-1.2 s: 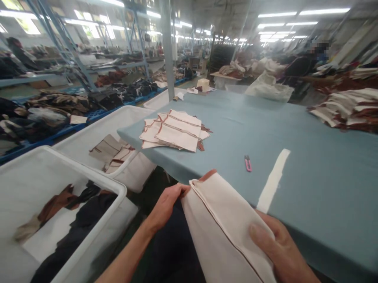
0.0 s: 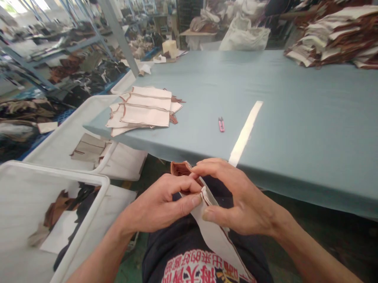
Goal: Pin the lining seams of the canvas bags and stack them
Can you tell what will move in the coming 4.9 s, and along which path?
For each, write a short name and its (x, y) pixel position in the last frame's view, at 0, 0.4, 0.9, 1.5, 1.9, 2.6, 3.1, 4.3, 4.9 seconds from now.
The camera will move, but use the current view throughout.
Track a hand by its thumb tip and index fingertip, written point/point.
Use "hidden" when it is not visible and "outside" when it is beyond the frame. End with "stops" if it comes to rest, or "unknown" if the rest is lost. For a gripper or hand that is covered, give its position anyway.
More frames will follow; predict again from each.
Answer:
cream canvas bag with brown lining: (211, 224) (202, 223) (194, 231) (202, 233) (200, 228) (183, 237) (187, 238) (194, 234) (184, 229)
left hand: (201, 196)/(195, 210) (200, 199)/(198, 216) (195, 198)/(185, 221) (208, 212)/(193, 218) (196, 207)/(187, 217) (178, 202)/(171, 224) (170, 207)/(169, 221) (179, 209)/(191, 202) (183, 204)/(178, 218)
right hand: (198, 210)/(193, 179) (200, 210)/(207, 201) (195, 205)/(203, 204) (205, 199)/(207, 203) (199, 202)/(206, 207) (188, 213)/(193, 214) (186, 208)/(192, 212) (190, 195)/(202, 208) (190, 204)/(193, 215)

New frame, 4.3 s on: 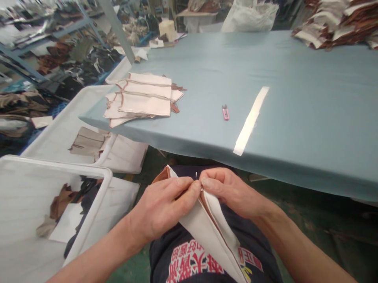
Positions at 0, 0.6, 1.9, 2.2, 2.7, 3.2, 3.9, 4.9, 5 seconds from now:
cream canvas bag with brown lining: (206, 220) (194, 215) (195, 230) (202, 230) (207, 228) (198, 216) (197, 180) (220, 166) (220, 166)
left hand: (187, 197)/(199, 189) (192, 191)/(187, 205) (169, 212)/(177, 223) (212, 220)/(181, 224) (209, 213)/(183, 227) (190, 199)/(180, 206) (188, 174)/(186, 194) (228, 155)/(226, 159) (228, 154)/(226, 155)
right hand: (200, 181)/(210, 195) (200, 190)/(203, 202) (193, 206)/(205, 219) (202, 207)/(215, 223) (198, 202)/(213, 207) (192, 186)/(207, 193) (193, 178)/(197, 168) (239, 150)/(239, 149) (240, 148)/(240, 149)

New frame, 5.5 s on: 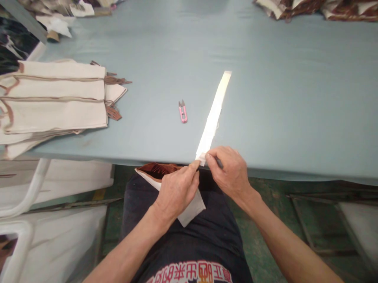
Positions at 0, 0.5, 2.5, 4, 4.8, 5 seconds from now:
cream canvas bag with brown lining: (177, 195) (174, 195) (175, 190) outside outside outside
white tape strip: (214, 117) (214, 116) (270, 32) (154, 226) (165, 223) (164, 237)
left hand: (195, 174)/(199, 163) (197, 172)/(201, 154) (195, 166)/(196, 150) outside/(156, 259) (112, 268)/outside (123, 274)/outside
right hand: (209, 155)/(208, 163) (212, 139)/(214, 146) outside (164, 224)/(165, 206) (139, 239)/(154, 237) (140, 251)/(158, 251)

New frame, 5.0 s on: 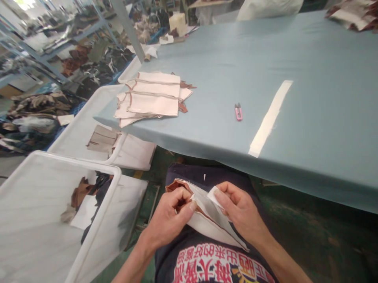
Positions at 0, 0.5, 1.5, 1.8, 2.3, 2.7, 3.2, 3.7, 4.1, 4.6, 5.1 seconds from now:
cream canvas bag with brown lining: (204, 214) (204, 211) (211, 219) (211, 217) (211, 209) (212, 201) (206, 203) (204, 205) (203, 205) (209, 206) (211, 212)
white tape strip: (216, 198) (220, 212) (221, 205) (222, 202) (223, 198) (226, 199) (221, 200) (216, 203) (214, 207) (218, 208) (223, 219)
left hand: (195, 202)/(188, 212) (202, 210)/(211, 212) (212, 206)/(216, 207) (210, 203)/(215, 203) (203, 190)/(209, 200) (211, 198)/(213, 203) (202, 192)/(210, 203) (208, 197)/(208, 204) (205, 199)/(208, 207) (206, 194)/(211, 200) (214, 196)/(215, 204)
right hand: (213, 188)/(216, 201) (218, 201)/(224, 215) (217, 197)/(225, 212) (216, 195)/(223, 206) (216, 192)/(222, 201) (217, 192)/(224, 202) (210, 192)/(219, 200) (208, 195)/(216, 204) (206, 198)/(217, 209) (208, 193)/(216, 202) (234, 182)/(231, 198)

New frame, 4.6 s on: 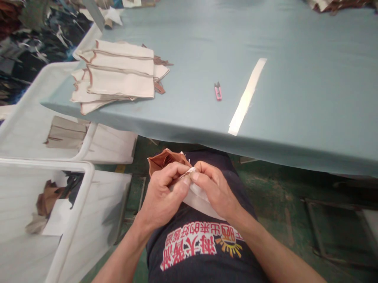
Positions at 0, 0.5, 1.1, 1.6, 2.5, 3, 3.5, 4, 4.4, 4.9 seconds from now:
cream canvas bag with brown lining: (192, 187) (193, 192) (188, 200) (187, 201) (189, 200) (186, 204) (198, 204) (197, 203) (178, 200) (171, 200)
white tape strip: (201, 187) (206, 197) (202, 215) (199, 214) (203, 224) (198, 226) (209, 223) (204, 220) (191, 204) (176, 195)
left hand: (188, 176)/(193, 181) (195, 176)/(197, 183) (187, 190)/(199, 195) (175, 187)/(189, 189) (186, 189)/(177, 202) (186, 180)/(174, 201) (205, 182)/(179, 206) (201, 184)/(172, 198) (182, 172)/(157, 192) (167, 168)/(152, 188)
right hand: (190, 174)/(198, 183) (214, 159)/(212, 176) (202, 191)/(216, 189) (200, 184)/(211, 190) (208, 193)/(209, 201) (202, 188)/(204, 195) (209, 190)/(217, 195) (197, 179)/(220, 193) (196, 169)/(196, 175) (170, 192)/(185, 214)

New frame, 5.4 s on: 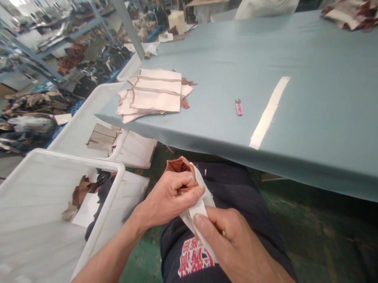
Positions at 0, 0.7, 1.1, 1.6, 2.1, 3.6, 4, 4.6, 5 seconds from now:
cream canvas bag with brown lining: (194, 204) (198, 210) (203, 228) (201, 228) (216, 222) (215, 220) (220, 225) (225, 230) (222, 227)
white tape strip: (199, 212) (235, 271) (182, 276) (157, 232) hidden hidden hidden hidden hidden
left hand: (201, 188)/(178, 196) (212, 246)/(188, 249) (184, 225)/(144, 239) (177, 189)/(161, 191) (210, 183)/(215, 193) (209, 182)/(205, 200) (206, 186)/(204, 201) (227, 208)/(213, 213) (210, 196)/(207, 209)
right hand: (191, 216)/(211, 246) (252, 174)/(223, 175) (245, 166)/(212, 186) (226, 185)/(234, 197) (224, 181)/(239, 193) (221, 184)/(233, 189) (216, 183)/(238, 189) (222, 201)/(232, 199) (224, 190)/(225, 199)

